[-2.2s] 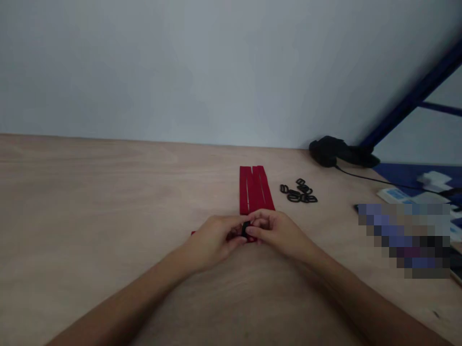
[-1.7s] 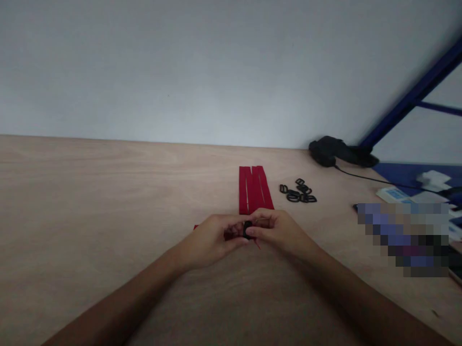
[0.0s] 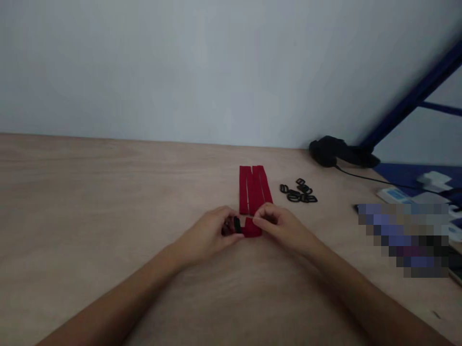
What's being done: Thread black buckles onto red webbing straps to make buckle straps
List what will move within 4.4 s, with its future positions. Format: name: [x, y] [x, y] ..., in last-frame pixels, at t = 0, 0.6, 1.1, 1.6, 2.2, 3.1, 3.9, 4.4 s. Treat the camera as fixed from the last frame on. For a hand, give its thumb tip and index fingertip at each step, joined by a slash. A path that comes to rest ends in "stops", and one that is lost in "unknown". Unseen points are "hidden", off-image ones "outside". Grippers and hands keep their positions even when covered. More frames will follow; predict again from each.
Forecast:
red webbing strap with a buckle on one end: [245, 228] [233, 228] [241, 237] [258, 243] [284, 254] [279, 245] [272, 244] [277, 240]
black plastic slide buckle: [237, 225] [241, 220] [235, 214] [243, 223] [245, 229] [244, 226] [244, 225] [241, 228]
left hand: [243, 236]/[242, 223] [249, 230]/[246, 218] [244, 222]/[242, 213] [249, 234]/[252, 218] [252, 244]/[253, 236] [249, 237]/[255, 224] [250, 236]/[257, 219] [242, 238]/[254, 226]
right hand: [253, 219]/[256, 226] [249, 227]/[240, 224] [249, 214]/[252, 222] [248, 225]/[246, 234] [250, 229]/[250, 238] [248, 220]/[251, 230] [247, 222]/[246, 229] [242, 231]/[250, 233]

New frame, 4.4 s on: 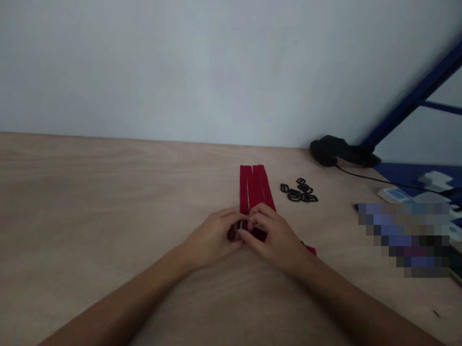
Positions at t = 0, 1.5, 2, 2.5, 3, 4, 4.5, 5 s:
red webbing strap with a buckle on one end: [278, 240] [237, 221] [250, 232] [260, 229] [276, 246] [253, 236] [231, 227] [229, 224]
black plastic slide buckle: [242, 228] [232, 229] [242, 221] [233, 228] [238, 229] [268, 204] [255, 226] [255, 219]
left hand: [243, 238]/[254, 226] [243, 231]/[238, 236] [247, 247]/[249, 218] [239, 241]/[247, 225] [244, 243]/[255, 224] [229, 258]/[238, 257] [252, 242]/[256, 232] [243, 226]/[251, 230]
right hand: [243, 231]/[251, 233] [247, 238]/[250, 237] [250, 233]/[259, 228] [250, 229]/[248, 227] [251, 224]/[254, 236] [272, 207]/[265, 202] [258, 235]/[258, 232] [256, 217]/[264, 225]

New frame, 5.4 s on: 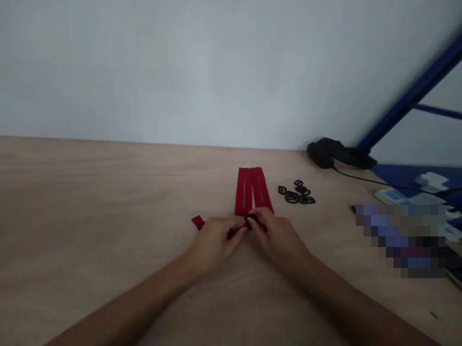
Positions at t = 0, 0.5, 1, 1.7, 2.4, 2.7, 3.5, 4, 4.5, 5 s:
red webbing strap with a buckle on one end: [224, 230] [229, 227] [226, 242] [217, 231] [208, 243] stops
black plastic slide buckle: [251, 220] [265, 210] [266, 214] [262, 222] [256, 226] [253, 228] [247, 226] [246, 228] [245, 226] [248, 224]
left hand: [245, 228]/[255, 232] [244, 233]/[255, 230] [238, 247]/[244, 246] [231, 231]/[230, 227] [241, 239]/[248, 228] [238, 238]/[243, 234] [240, 228]/[248, 232] [240, 229]/[247, 233] [242, 226]/[247, 229] [242, 229]/[245, 233]
right hand: [251, 220]/[249, 217] [265, 202]/[268, 201] [266, 213]/[261, 210] [263, 222]/[257, 216] [256, 227]/[250, 223] [255, 228]/[249, 224] [249, 230]/[242, 223] [248, 234]/[242, 227] [247, 233]/[239, 224] [250, 227]/[244, 224]

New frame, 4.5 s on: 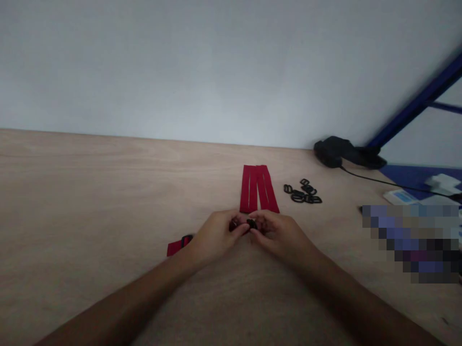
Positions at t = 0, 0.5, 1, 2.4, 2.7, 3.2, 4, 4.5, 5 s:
red webbing strap with a buckle on one end: [212, 238] [212, 239] [212, 239] [210, 240] [220, 235] [221, 239] [223, 235] [233, 228] [235, 230]
left hand: [248, 224]/[253, 227] [248, 227]/[251, 231] [249, 225]/[249, 232] [246, 223]/[245, 223] [245, 229]/[249, 225] [254, 242]/[258, 223] [262, 240]/[261, 224] [257, 236]/[253, 220] [258, 238]/[256, 221]
right hand: [253, 231]/[245, 222] [256, 226]/[250, 222] [256, 223]/[250, 221] [251, 230]/[243, 225] [257, 232]/[240, 221] [254, 231]/[249, 225] [257, 230]/[262, 218] [257, 220]/[259, 212] [255, 216]/[253, 219]

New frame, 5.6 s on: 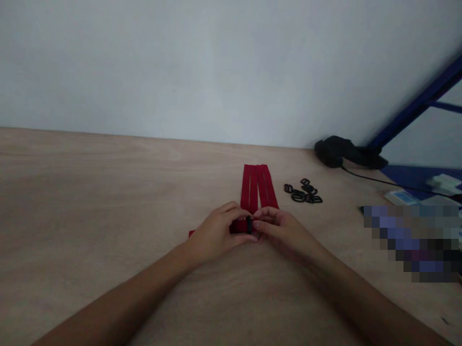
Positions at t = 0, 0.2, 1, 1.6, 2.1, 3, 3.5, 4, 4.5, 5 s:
left hand: [259, 238]/[256, 220] [258, 236]/[252, 222] [255, 237]/[253, 224] [257, 237]/[255, 226] [258, 240]/[260, 223] [255, 245]/[261, 225] [258, 244]/[259, 224] [256, 242]/[256, 222] [253, 242]/[254, 211] [249, 229]/[251, 223]
right hand: [252, 223]/[255, 219] [254, 227]/[254, 219] [255, 230]/[246, 218] [263, 221]/[253, 213] [256, 223]/[263, 231] [262, 240]/[260, 237] [269, 268]/[248, 217] [263, 226]/[255, 216] [247, 240]/[247, 222] [247, 245]/[240, 221]

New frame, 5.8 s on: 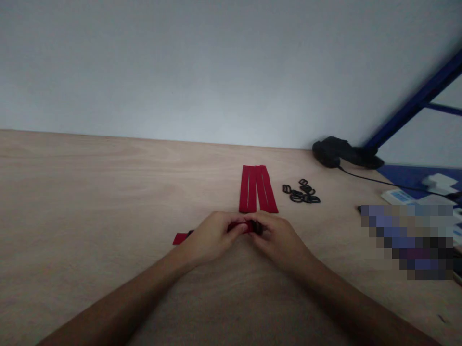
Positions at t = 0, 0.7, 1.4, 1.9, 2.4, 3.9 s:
red webbing strap with a buckle on one end: [220, 232] [205, 231] [202, 232] [214, 234] [219, 234] [253, 250]
black plastic slide buckle: [256, 227] [263, 219] [248, 228] [251, 221] [247, 224] [251, 235]
left hand: [247, 226]/[258, 227] [236, 221]/[245, 217] [238, 218]/[241, 219] [253, 236]/[256, 217] [252, 236]/[254, 226] [253, 252]/[265, 235]
right hand: [252, 233]/[238, 221] [262, 221]/[252, 212] [250, 227]/[253, 233] [252, 223]/[253, 228] [252, 222]/[246, 215] [252, 238]/[263, 246]

